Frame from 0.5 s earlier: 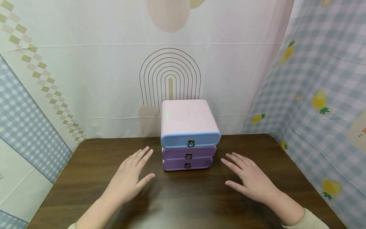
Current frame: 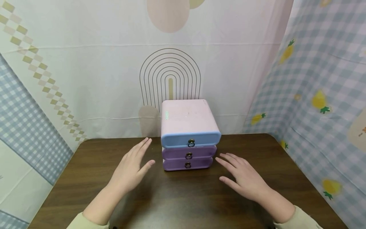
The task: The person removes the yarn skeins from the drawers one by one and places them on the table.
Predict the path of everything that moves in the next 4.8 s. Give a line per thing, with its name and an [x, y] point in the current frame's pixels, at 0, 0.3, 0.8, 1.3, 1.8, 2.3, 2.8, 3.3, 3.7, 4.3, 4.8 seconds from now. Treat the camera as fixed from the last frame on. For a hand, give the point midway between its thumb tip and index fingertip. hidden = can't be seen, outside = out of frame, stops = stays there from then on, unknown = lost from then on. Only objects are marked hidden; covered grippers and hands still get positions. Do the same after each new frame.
left hand: [155, 150] [155, 143] [156, 130] [159, 122] [163, 119] [166, 119] [166, 118] unknown
right hand: [219, 168] [215, 165] [207, 159] [202, 154] [198, 152] [195, 150] [194, 150] stops

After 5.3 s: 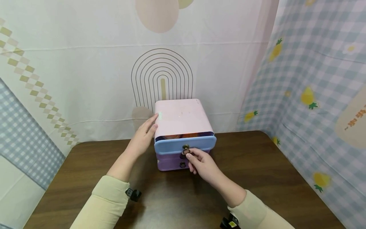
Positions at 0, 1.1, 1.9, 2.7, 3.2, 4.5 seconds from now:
blue plastic drawer with ring pull: [186, 145] [189, 162] [190, 170] stops
right hand: [186, 155] [190, 172] [191, 180] [195, 183] [203, 173] [196, 152]

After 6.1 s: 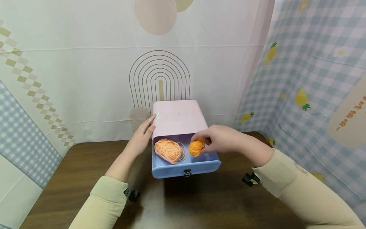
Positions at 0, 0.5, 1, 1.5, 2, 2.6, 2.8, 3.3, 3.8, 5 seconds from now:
small bright orange yarn skein: [197, 148] [214, 134] [226, 141] [227, 161] stops
right hand: [197, 149] [214, 136] [226, 142] [227, 160] [226, 159] [230, 154] [232, 149] [227, 133] [205, 132] [170, 150]

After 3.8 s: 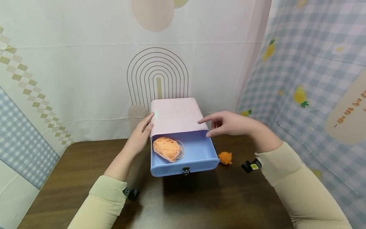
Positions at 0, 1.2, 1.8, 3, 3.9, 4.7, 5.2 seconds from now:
large peach yarn skein: [166, 148] [166, 148] [166, 149] [170, 141] [208, 119] [238, 145] [241, 156]
right hand: [204, 130] [169, 148] [170, 152] [177, 143] [213, 123] [241, 146] [246, 156]

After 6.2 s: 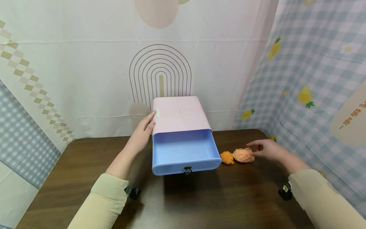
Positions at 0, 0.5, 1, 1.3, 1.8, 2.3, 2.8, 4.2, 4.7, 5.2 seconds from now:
right hand: [249, 150] [252, 149] [251, 160] [257, 166] [253, 167] [247, 168] [231, 174] [194, 181] [189, 179] [186, 177]

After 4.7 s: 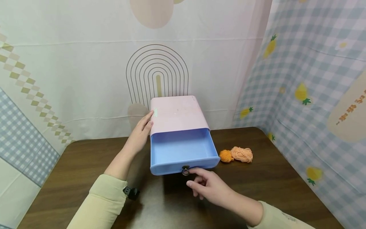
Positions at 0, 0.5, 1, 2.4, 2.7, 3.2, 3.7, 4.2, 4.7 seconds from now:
blue plastic drawer with ring pull: [185, 165] [185, 166] [185, 165] [180, 136] stops
right hand: [187, 178] [185, 176] [185, 174] [180, 145] [180, 145] [181, 150] [182, 152] [185, 155] [183, 157]

